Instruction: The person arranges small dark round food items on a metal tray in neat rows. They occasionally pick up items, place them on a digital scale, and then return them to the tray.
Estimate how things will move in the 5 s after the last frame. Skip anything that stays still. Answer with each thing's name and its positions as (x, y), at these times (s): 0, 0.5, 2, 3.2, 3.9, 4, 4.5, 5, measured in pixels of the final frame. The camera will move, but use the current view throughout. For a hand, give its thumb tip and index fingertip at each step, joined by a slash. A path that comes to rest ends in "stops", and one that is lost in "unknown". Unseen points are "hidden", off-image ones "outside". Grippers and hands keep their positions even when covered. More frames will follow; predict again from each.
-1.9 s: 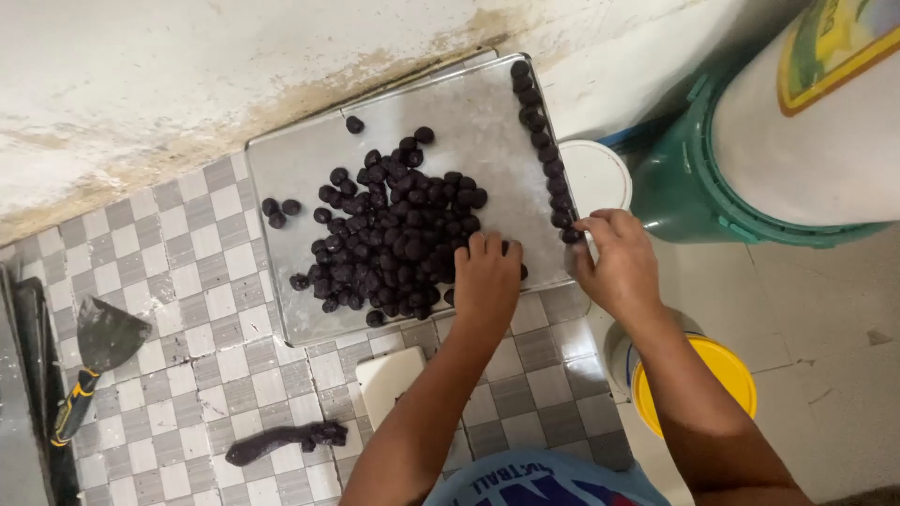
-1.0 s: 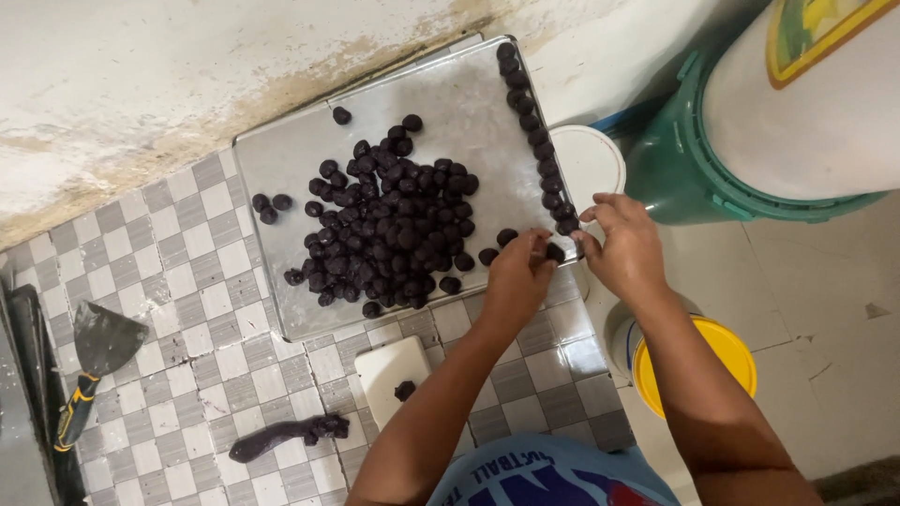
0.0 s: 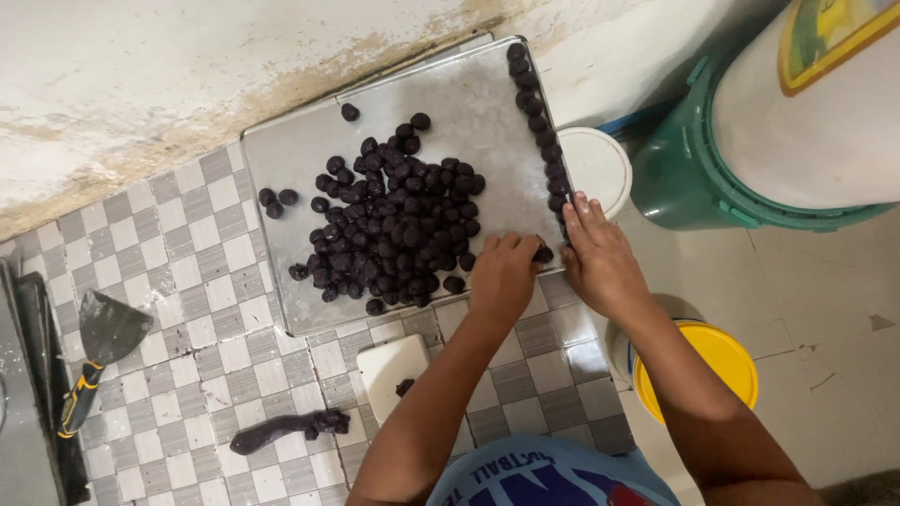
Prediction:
metal baking tray: (411, 187) (411, 187) (397, 195) (437, 273) (443, 286) (447, 299) (453, 322) (444, 311)
dark purple dough ball: (541, 254) (536, 250) (517, 273) (432, 377) (397, 361) (422, 373) (481, 418) (402, 419)
left hand: (533, 261)/(534, 246) (531, 259)/(533, 244) (518, 281)/(513, 263) (434, 388)/(425, 372) (399, 370)/(385, 358) (423, 382)/(411, 368) (482, 408)/(472, 386) (391, 397)/(392, 386)
right hand: (565, 250)/(564, 206) (553, 236)/(567, 178) (575, 217)/(581, 203) (575, 352)/(591, 319) (591, 348)/(615, 323) (590, 374)/(613, 325) (622, 380)/(621, 358) (610, 390)/(593, 370)

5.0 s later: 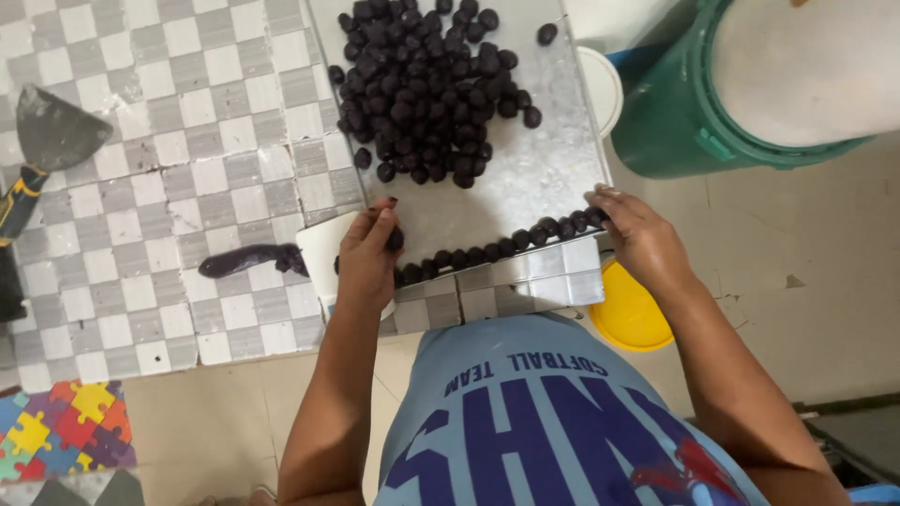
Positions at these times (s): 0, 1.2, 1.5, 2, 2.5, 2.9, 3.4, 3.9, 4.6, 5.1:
dark purple dough ball: hidden hidden hidden hidden hidden hidden hidden hidden (481, 191) (496, 207)
left hand: (388, 211)/(389, 203) (470, 272)/(469, 241) (455, 264)/(447, 231) (442, 246)/(444, 235) (460, 259)/(462, 247) (459, 260)/(462, 248) (458, 257)/(461, 244) (427, 231)/(432, 219) (479, 205)/(466, 182) (507, 216)/(496, 196)
right hand: (602, 221)/(591, 200) (511, 261)/(506, 234) (523, 253)/(522, 226) (544, 247)/(536, 225) (578, 238)/(570, 213) (578, 236)/(570, 213) (605, 233)/(599, 203) (609, 222)/(605, 191) (480, 200)/(480, 160) (581, 210)/(579, 190)

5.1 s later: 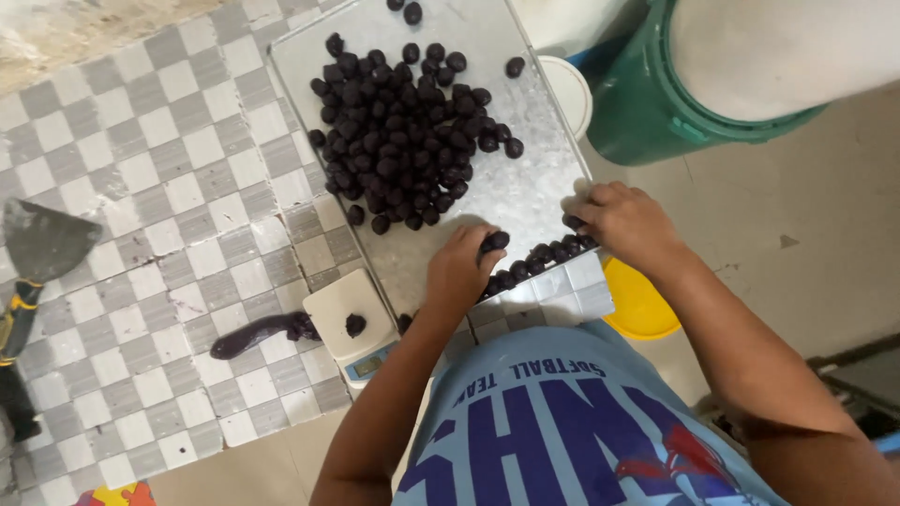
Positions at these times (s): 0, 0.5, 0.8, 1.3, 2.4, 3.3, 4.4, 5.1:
dark purple dough ball: (495, 242) (561, 230) (559, 240) (547, 244) (547, 244) hidden hidden hidden
dark purple dough ball: (574, 221) (587, 224) (596, 225) (610, 226) hidden hidden hidden hidden
dark purple dough ball: hidden hidden hidden (517, 153) (514, 175) (523, 246) hidden hidden
dark purple dough ball: hidden hidden hidden hidden hidden hidden (494, 150) (455, 212)
left hand: (508, 251)/(494, 233) (564, 242)/(562, 225) (554, 247)/(529, 207) (565, 258)/(534, 207) (479, 159)/(486, 180) (508, 273)/(503, 255) (440, 205)/(448, 215) (436, 239)/(428, 237)
right hand: (578, 231)/(573, 212) (583, 239)/(568, 209) (567, 240)/(564, 229) (529, 172)/(521, 141) (517, 184)/(513, 170) (528, 238)/(522, 235) (497, 162)/(494, 147) (471, 234)/(453, 208)

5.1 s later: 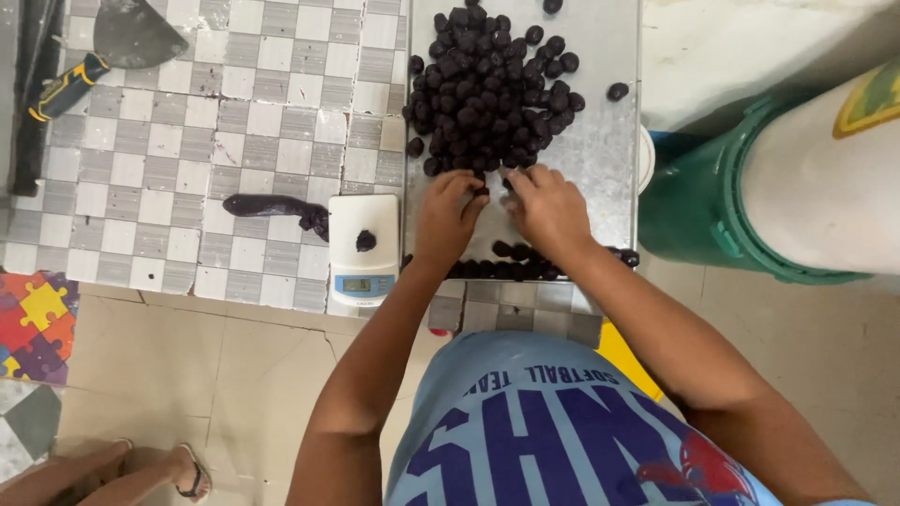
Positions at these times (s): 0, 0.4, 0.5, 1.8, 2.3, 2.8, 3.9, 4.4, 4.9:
dark purple dough ball: (509, 183) (485, 214) (477, 228) hidden hidden hidden hidden hidden hidden
left hand: (485, 192)/(478, 186) (480, 254)/(472, 243) (460, 253)/(456, 239) (439, 232)/(442, 225) (469, 183)/(456, 160) (449, 190)/(450, 177) (429, 209)/(427, 192) (425, 213)/(429, 194) (444, 235)/(454, 225)
right hand: (512, 210)/(509, 177) (475, 223)/(475, 206) (464, 236)/(463, 220) (471, 226)/(477, 223) (495, 194)/(500, 179) (446, 251)/(448, 245) (486, 255)/(481, 234) (480, 227)/(481, 219) (478, 196)/(480, 191)

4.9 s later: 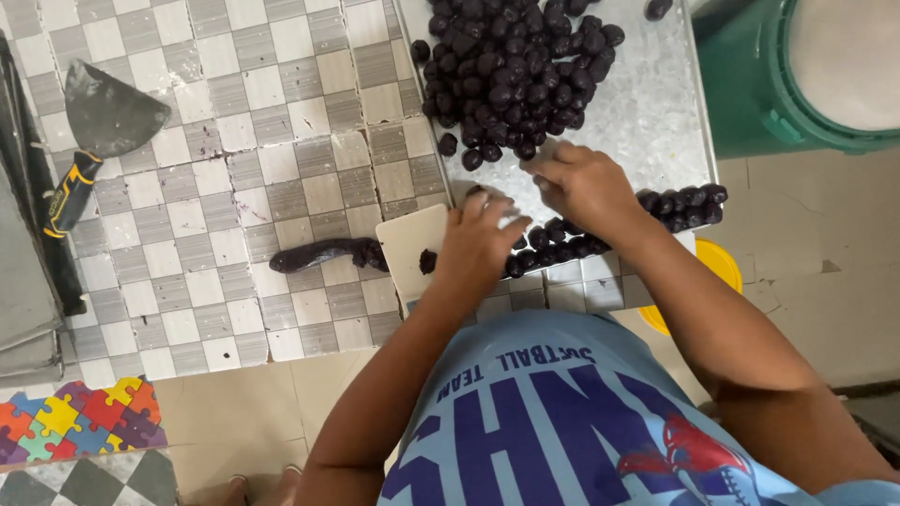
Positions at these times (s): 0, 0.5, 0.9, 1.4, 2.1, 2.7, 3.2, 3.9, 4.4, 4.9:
rough purple dough piece: (427, 261) (427, 261) (427, 261) (427, 261) (366, 277) (306, 292) (291, 293) (290, 284) stops
dark purple dough ball: (517, 240) (517, 223) (529, 220) (554, 202) (482, 210) (413, 256) (407, 260) (407, 260) (416, 257) (421, 249)
left hand: (516, 238)/(524, 224) (519, 232)/(499, 221) (503, 194)/(492, 188) (521, 177)/(512, 173) (483, 260)/(444, 226) (306, 297)/(303, 285) (292, 298)/(283, 287) (338, 276)/(331, 267) (423, 283)/(401, 273) (405, 279)/(396, 276)
right hand: (538, 184)/(538, 177) (520, 248)/(517, 217) (530, 241)/(533, 213) (554, 220)/(562, 198) (483, 211)/(473, 201) (414, 271)/(397, 248) (433, 255)/(419, 234) (429, 262)/(412, 244) (419, 271)/(406, 247) (413, 256)/(413, 239)

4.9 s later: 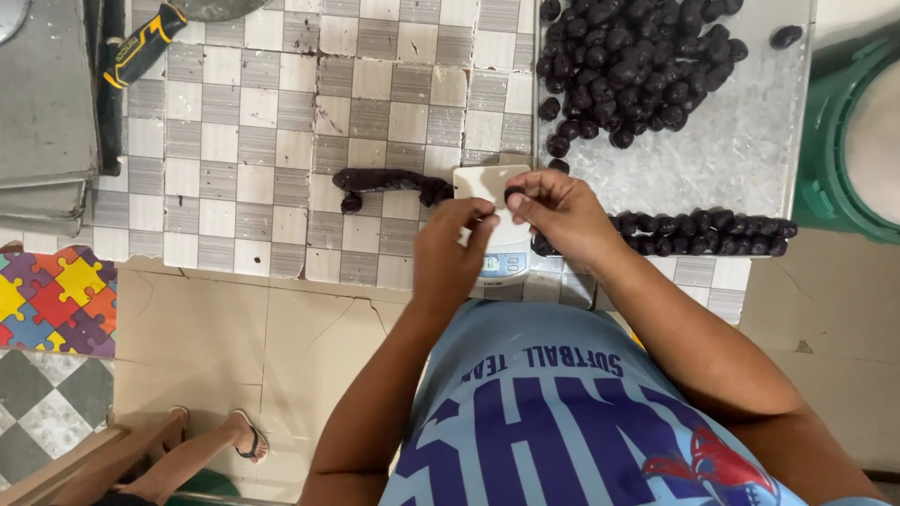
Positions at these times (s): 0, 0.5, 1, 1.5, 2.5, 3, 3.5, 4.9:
white digital scale: (492, 224) (492, 224) (492, 224) (492, 224) (492, 224) (492, 224) (501, 222) (473, 221)
purple dough log: (392, 180) (392, 180) (392, 180) (392, 180) (392, 180) (392, 180) (392, 180) (393, 137)
dark purple dough ball: (515, 195) (500, 205) (500, 205) (493, 211) (572, 195) (637, 242) (666, 223) (500, 194)
left hand: (498, 217)/(491, 212) (393, 207)/(390, 202) (399, 211)/(395, 208) (490, 237)/(474, 225) (443, 195)/(433, 174) (469, 249)/(454, 224) (486, 260)/(472, 238) (401, 145)/(394, 131)
right hand: (508, 198)/(509, 184) (541, 198)/(540, 175) (517, 211)/(515, 187) (493, 210)/(488, 198) (575, 193)/(574, 178) (650, 241)/(639, 226) (677, 221)/(672, 206) (495, 205)/(493, 181)

